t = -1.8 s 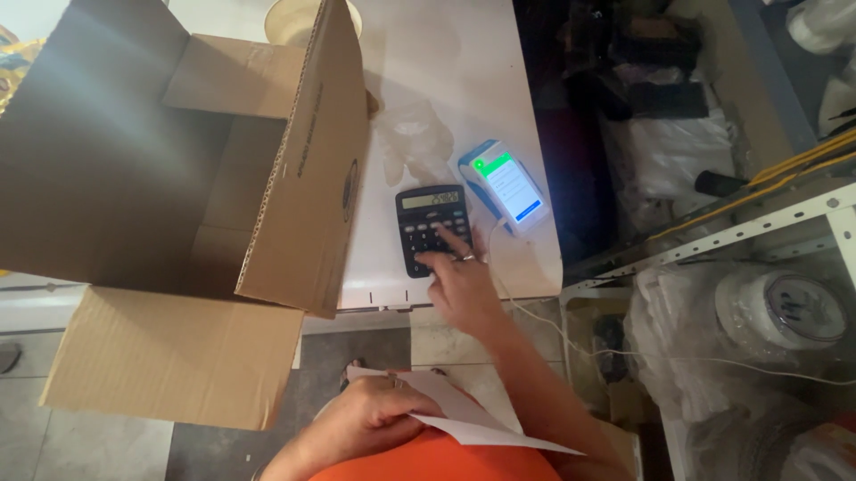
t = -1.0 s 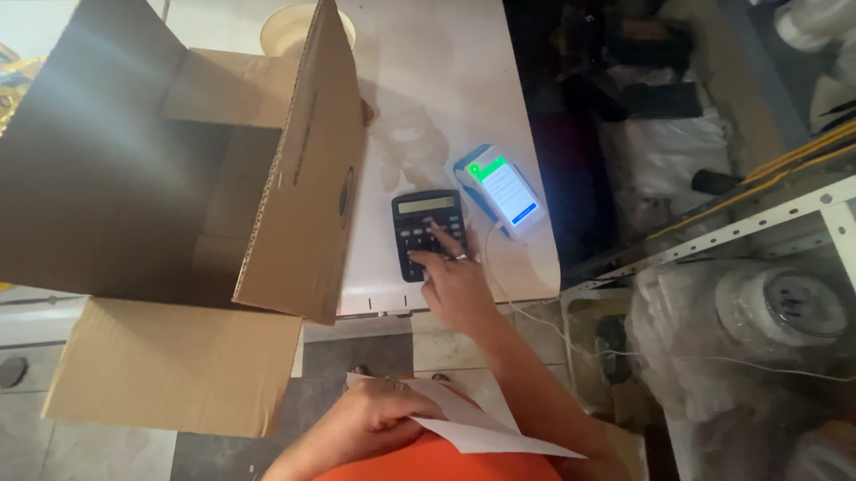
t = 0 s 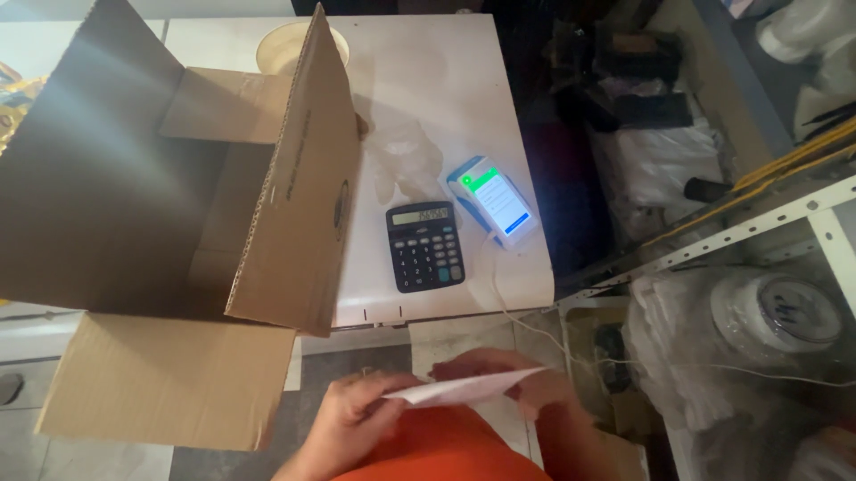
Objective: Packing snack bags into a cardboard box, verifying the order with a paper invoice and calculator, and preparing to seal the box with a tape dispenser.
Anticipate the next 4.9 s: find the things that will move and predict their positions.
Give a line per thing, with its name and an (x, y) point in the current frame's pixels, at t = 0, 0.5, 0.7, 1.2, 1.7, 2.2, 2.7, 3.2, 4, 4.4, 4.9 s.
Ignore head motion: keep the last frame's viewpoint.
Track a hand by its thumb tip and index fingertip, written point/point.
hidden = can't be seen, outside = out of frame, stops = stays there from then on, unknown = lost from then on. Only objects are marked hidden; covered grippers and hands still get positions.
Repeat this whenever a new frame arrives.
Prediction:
white paper invoice: (464, 389) (428, 371) (416, 332) (470, 197) (419, 171) (411, 187) (411, 187) hidden hidden hidden hidden
left hand: (400, 399)/(417, 386) (378, 381)/(386, 364) (371, 368)/(372, 350) (394, 400)/(403, 389) (169, 464)/(101, 457) (249, 404)/(198, 386) (216, 400)/(171, 390) outside outside outside outside
right hand: (521, 412)/(446, 370) (459, 366)/(450, 363) (482, 333)/(475, 331) (518, 217)/(522, 198) (452, 200)/(461, 173) (461, 260)/(466, 237) (442, 367)/(418, 357) (267, 413)/(252, 411) (30, 432)/(45, 411) outside outside

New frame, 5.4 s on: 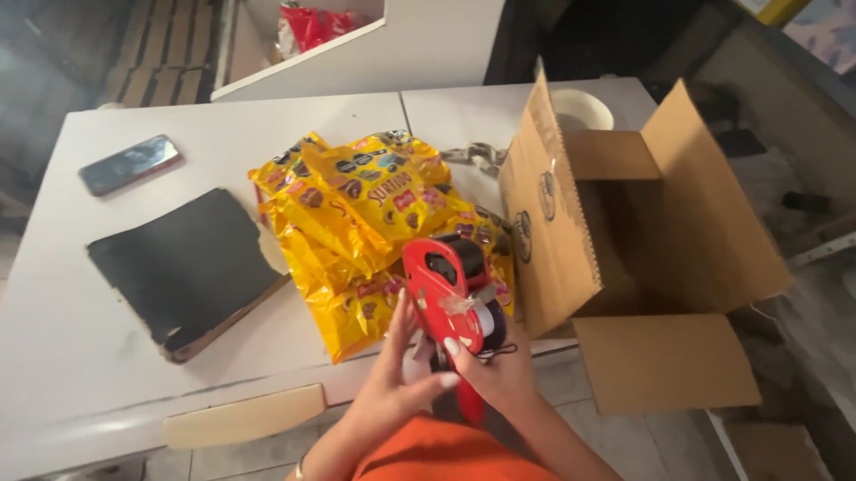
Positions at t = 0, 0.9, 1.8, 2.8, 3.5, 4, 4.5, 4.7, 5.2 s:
red price label gun (tape-dispenser-like): (455, 305) (498, 361) (507, 381) (508, 390) stops
left hand: (451, 377)/(404, 292) (487, 301)/(513, 310) (505, 307)/(534, 322) (500, 322)/(535, 335) (500, 329)/(530, 341) (494, 317)/(525, 326) (502, 325)/(531, 332) (501, 325)/(530, 337) (504, 328)/(532, 341)
right hand: (453, 338)/(458, 318) (532, 317)/(523, 333) (543, 346)/(535, 356) (546, 355)/(536, 361) (544, 355)/(538, 358) (546, 358)/(538, 361) (547, 361)/(538, 365) stops

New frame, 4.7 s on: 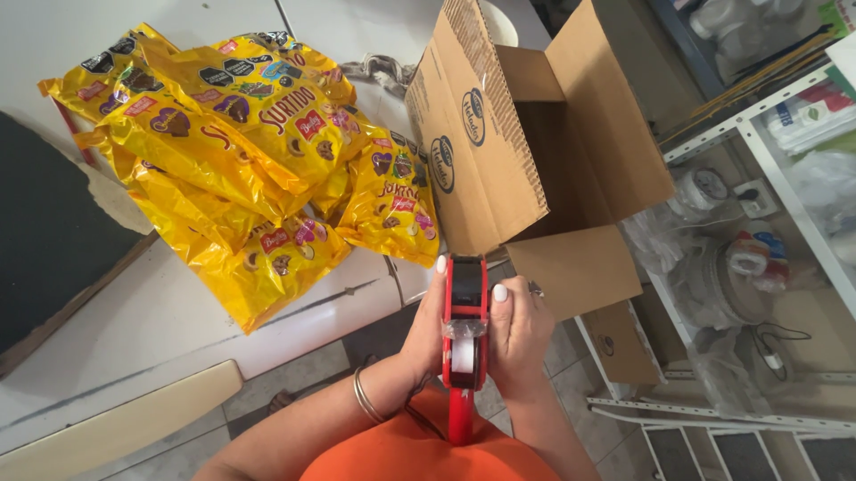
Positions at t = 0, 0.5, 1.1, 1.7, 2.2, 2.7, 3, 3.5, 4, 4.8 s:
left hand: (444, 264)/(466, 270) (446, 266)/(467, 274) (443, 267)/(465, 274) (447, 265)/(468, 272) (449, 266)/(474, 274) (443, 265)/(465, 273) (441, 263)/(464, 271) (441, 264)/(466, 274) (452, 273)/(465, 283) (442, 261)/(468, 288)

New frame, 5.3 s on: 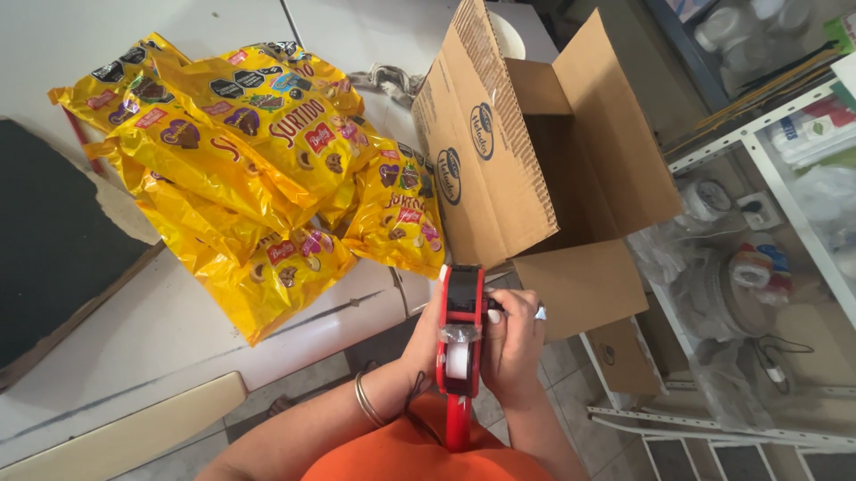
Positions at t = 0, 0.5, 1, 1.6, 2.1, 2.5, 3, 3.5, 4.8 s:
red price label gun (tape-dispenser-like): (460, 337) (456, 333) (432, 284) (449, 264) (434, 217) (456, 252) (470, 264) (454, 269) (404, 232)
yellow Surtido snack bag: (290, 123) (290, 123) (290, 123) (302, 120) (345, 178) (344, 175) (100, 176) outside outside
yellow Surtido snack bag: (221, 152) (221, 152) (221, 152) (221, 152) (221, 152) (221, 152) (221, 152) (221, 152) (367, 202)
left hand: (458, 286)/(467, 296) (435, 265)/(456, 289) (388, 248)/(397, 245) (240, 74)/(234, 105) (284, 140)/(298, 122) (269, 138)/(288, 130) outside (62, 149)/(51, 160) (315, 169)/(288, 171)
right hand: (498, 315)/(492, 294) (494, 313)/(491, 290) (414, 336)/(412, 304) (428, 313)/(423, 295) (418, 271)/(415, 250) (447, 301)/(440, 276) (456, 309)/(443, 296) (443, 317)/(430, 302) (404, 286)/(400, 267)

